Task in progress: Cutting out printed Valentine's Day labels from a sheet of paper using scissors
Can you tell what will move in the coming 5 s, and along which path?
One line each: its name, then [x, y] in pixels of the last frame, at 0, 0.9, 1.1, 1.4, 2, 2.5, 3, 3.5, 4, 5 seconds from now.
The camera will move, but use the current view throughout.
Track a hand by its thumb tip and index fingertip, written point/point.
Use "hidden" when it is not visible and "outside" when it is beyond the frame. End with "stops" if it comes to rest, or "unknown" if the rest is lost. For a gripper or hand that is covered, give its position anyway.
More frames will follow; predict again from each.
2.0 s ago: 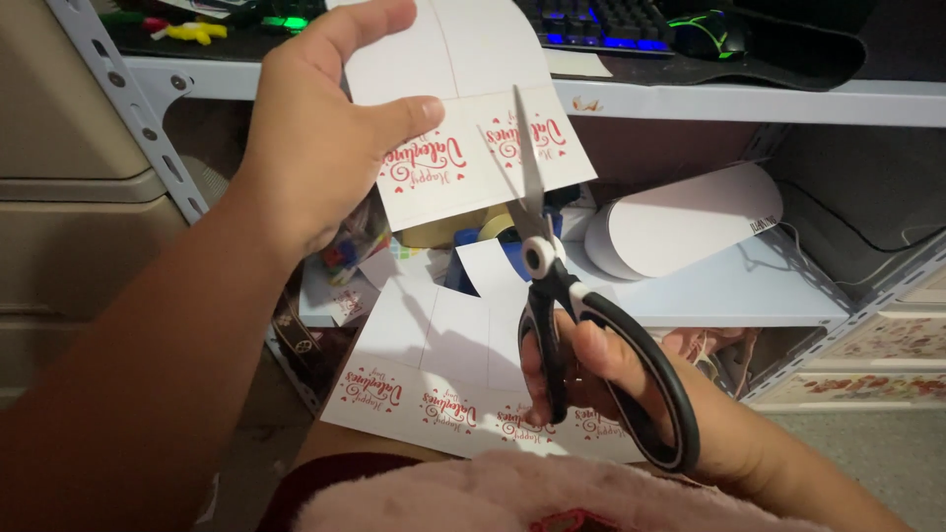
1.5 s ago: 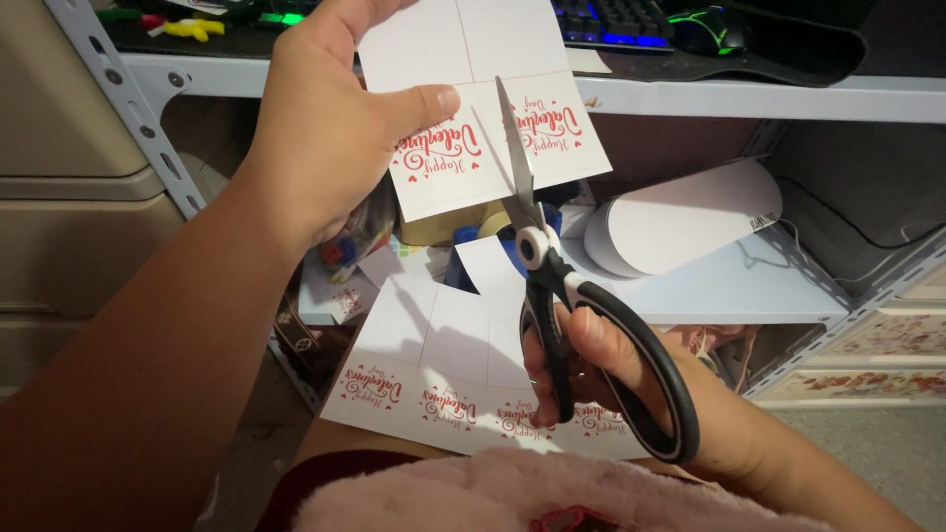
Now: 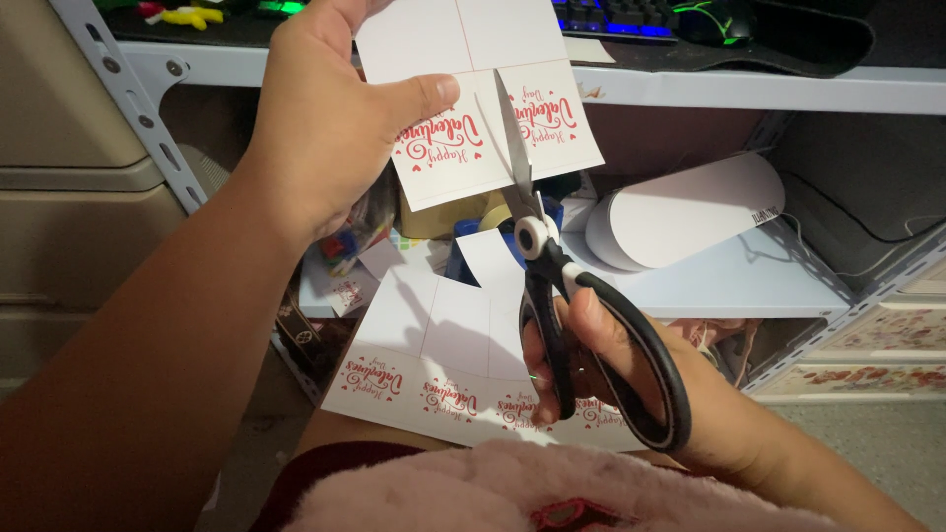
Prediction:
black-handled scissors: [547, 266] [551, 260] [549, 259] [548, 259] [552, 260] [567, 258] [565, 259] [567, 270] [577, 269] [597, 270]
white Valentine's label strips: [480, 81] [487, 80] [487, 79] [487, 78] [507, 92] [528, 110] [523, 111] [517, 123] [528, 126] [547, 143]
left hand: [456, 90]/outside [464, 96]/outside [463, 95]/outside [461, 95]/outside [480, 107]/[453, 5] [509, 125]/[479, 12] [508, 128]/[477, 11] [493, 101]/outside [509, 123]/outside [549, 168]/[523, 39]
right hand: [577, 292]/[535, 361] [574, 285]/[541, 370] [571, 289]/[542, 370] [567, 295]/[552, 378] [567, 292]/[540, 365] [588, 271]/[536, 350] [579, 277]/[542, 371] [572, 283]/[531, 360] [582, 274]/[536, 353] [601, 255]/[552, 348]

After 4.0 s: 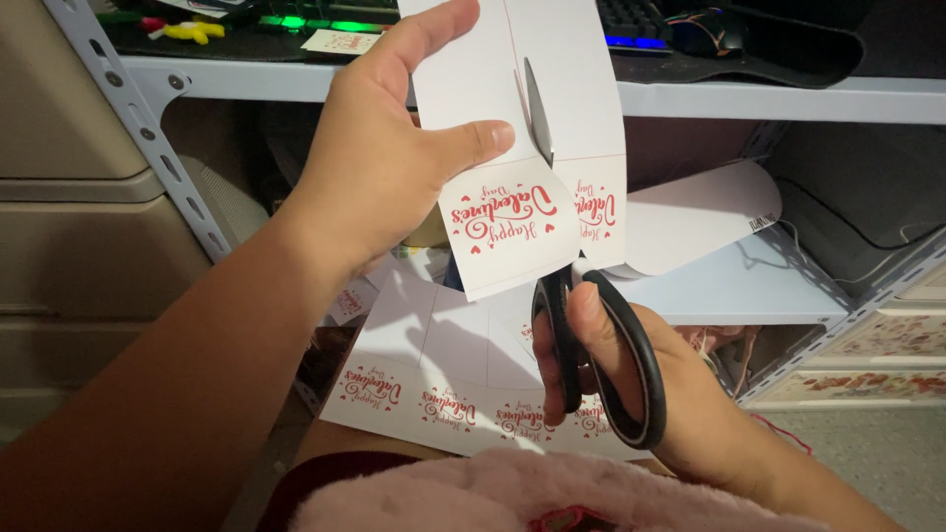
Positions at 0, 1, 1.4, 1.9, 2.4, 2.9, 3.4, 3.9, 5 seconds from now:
black-handled scissors: [573, 281] [593, 283] [590, 288] [583, 293] [597, 294] [599, 297] [603, 294] [600, 224] hidden
white Valentine's label strips: [525, 140] [543, 158] [536, 153] [542, 169] [549, 157] [553, 155] [547, 172] [568, 255] [572, 288]
left hand: [505, 138]/[475, 15] [545, 182]/[519, 58] [546, 183]/[517, 63] [535, 158]/[515, 53] [547, 189]/[539, 77] [548, 187]/[541, 79] [552, 205]/[549, 99] [565, 224]/[565, 121] [567, 250]/[584, 222]
right hand: [579, 286]/[534, 364] [597, 267]/[550, 359] [579, 276]/[557, 378] [574, 282]/[540, 366] [585, 279]/[547, 351] [587, 277]/[550, 360] [589, 275]/[554, 371] [606, 351]/[594, 322] [558, 278]/[527, 345]

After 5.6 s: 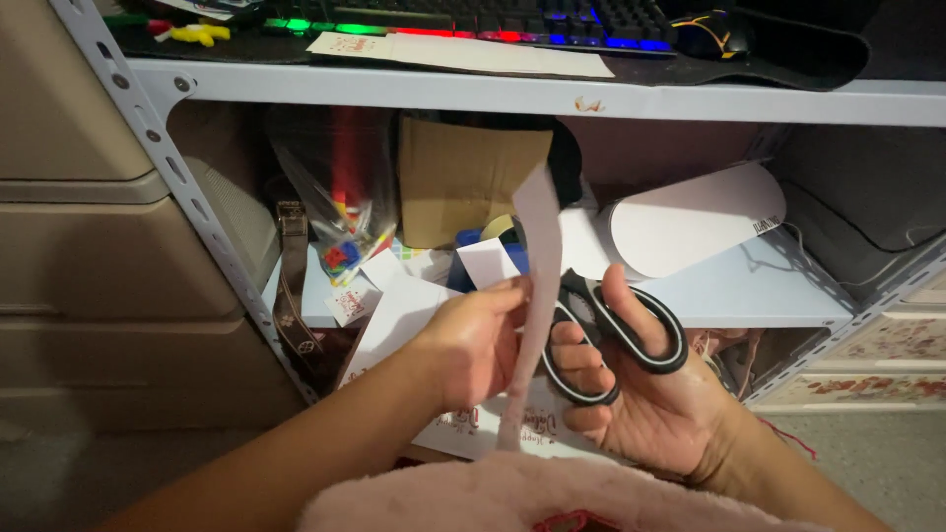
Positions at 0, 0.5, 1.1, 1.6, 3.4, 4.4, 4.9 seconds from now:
black-handled scissors: [588, 307] [636, 343] [739, 282] [702, 274] [787, 221] [856, 208] [791, 268]
white Valentine's label strips: [537, 296] [587, 335] [551, 205] [586, 340] [691, 278] [738, 243] [665, 312]
small Valentine's paper tag: [553, 341] [553, 341] [553, 341] hidden hidden [540, 212] [636, 307]
left hand: [527, 279]/[547, 289] [590, 328]/[554, 297] [505, 211]/[545, 163] [574, 300]/[562, 256] [490, 262]/[476, 265] [523, 205]/[506, 206] [598, 303]/[611, 267]
right hand: [615, 269]/[573, 341] [643, 303]/[616, 338] [685, 298]/[689, 311] [620, 318]/[614, 304] [691, 275]/[721, 253] [739, 249]/[740, 225] [682, 305]/[706, 297]

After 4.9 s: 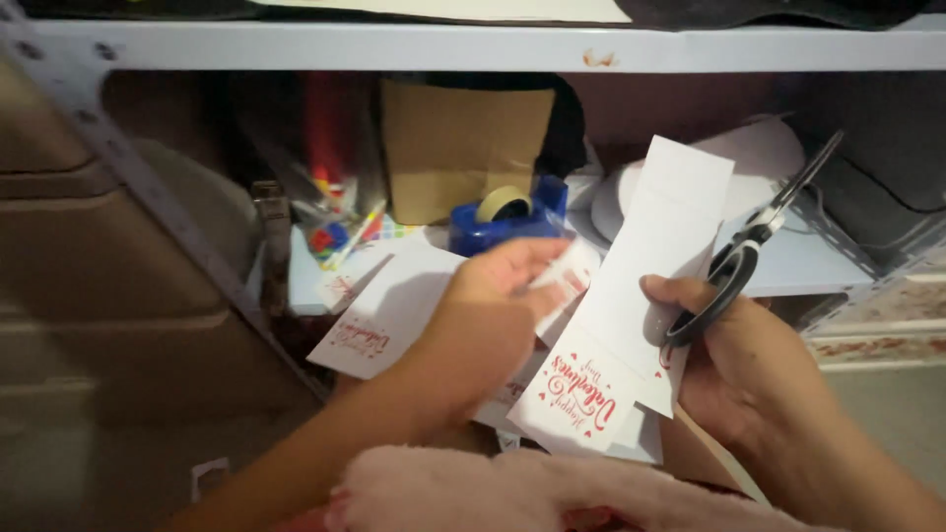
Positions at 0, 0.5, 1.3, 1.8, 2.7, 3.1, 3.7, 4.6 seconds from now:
black-handled scissors: [743, 248] [713, 231] [623, 320] [679, 322] [665, 297] [642, 321] [694, 324] [669, 312]
white Valentine's label strips: [628, 296] [603, 283] [392, 314] [378, 390] [522, 387] [493, 394] [522, 391] [528, 357]
large Valentine's label sheet: [414, 318] [414, 318] [520, 355] [570, 381] [523, 416] stops
left hand: [562, 289]/[576, 254] [577, 347]/[578, 313] [384, 319]/[391, 301] [349, 388]/[375, 375] [425, 366]/[434, 363] [430, 359]/[437, 335] [412, 380]/[422, 326] [440, 363]/[458, 317]
right hand: [643, 288]/[667, 280] [622, 273]/[643, 263] [610, 364]/[629, 360] [669, 371]/[673, 357] [689, 350]/[615, 331] [629, 393]/[612, 348] [653, 401]/[647, 359] [633, 376]/[643, 335]

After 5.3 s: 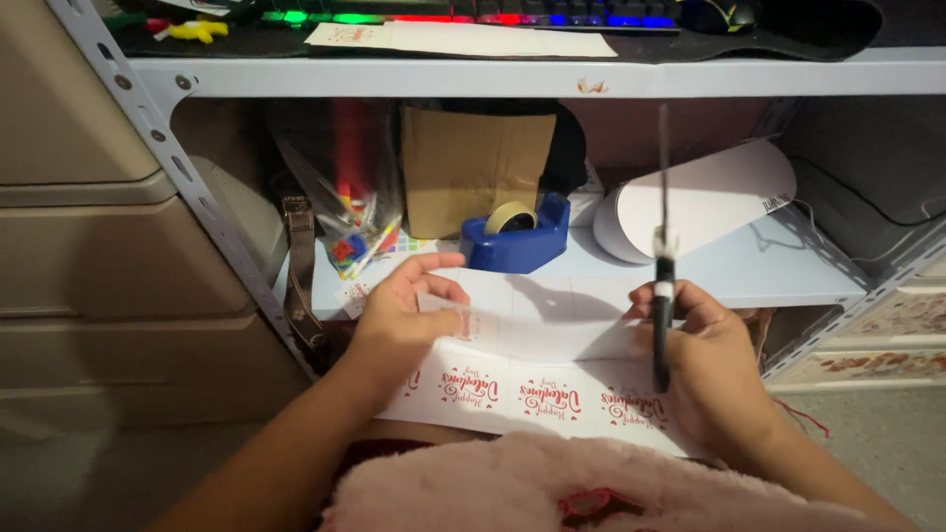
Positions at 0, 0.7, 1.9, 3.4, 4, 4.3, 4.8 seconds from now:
black-handled scissors: [664, 278] [661, 277] [710, 251] [672, 243] [680, 183] [624, 269] [591, 289]
white Valentine's label strips: [540, 328] [536, 323] [574, 328] [555, 301] [547, 229] [486, 178] [458, 174]
left hand: [462, 324]/[463, 265] [456, 311]/[467, 271] [560, 394]/[565, 292] [539, 356]/[558, 257] [545, 245]/[537, 261] [489, 193]/[488, 204] [495, 174]/[516, 192]
right hand: [628, 336]/[642, 300] [630, 333]/[640, 303] [660, 316]/[673, 293] [627, 300]/[651, 285] [619, 246]/[639, 232] [641, 282]/[577, 330] [626, 301]/[553, 375]

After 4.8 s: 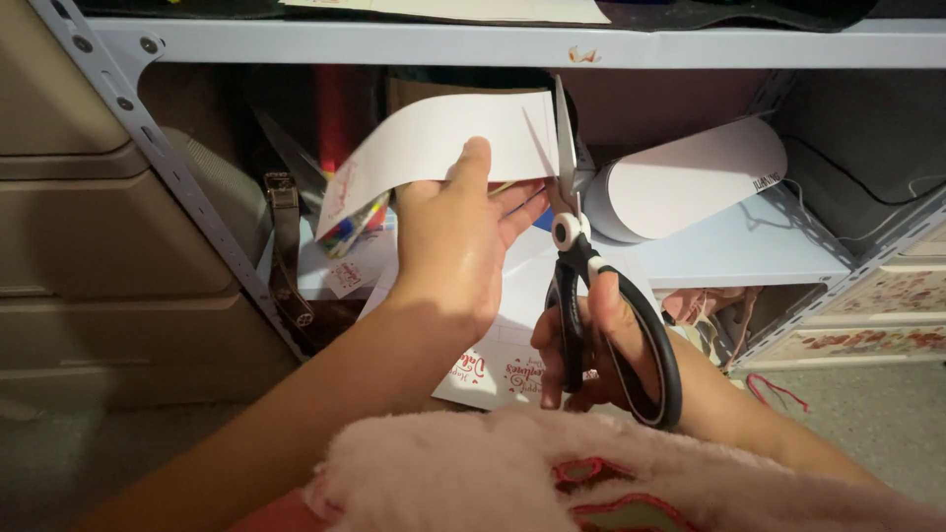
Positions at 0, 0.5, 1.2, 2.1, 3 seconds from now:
black-handled scissors: [579, 263] [579, 267] [581, 266] [578, 268] [599, 260]
white Valentine's label strips: [440, 140] [451, 146] [449, 143] [458, 143] [469, 152]
left hand: [479, 140]/[502, 161] [491, 151]/[495, 185] [489, 151]/[506, 184] [495, 151]/[522, 188] [516, 164]/[522, 197]
right hand: [615, 275]/[540, 351] [602, 273]/[548, 348] [613, 276]/[552, 347] [589, 278]/[553, 371] [595, 263]/[573, 367]

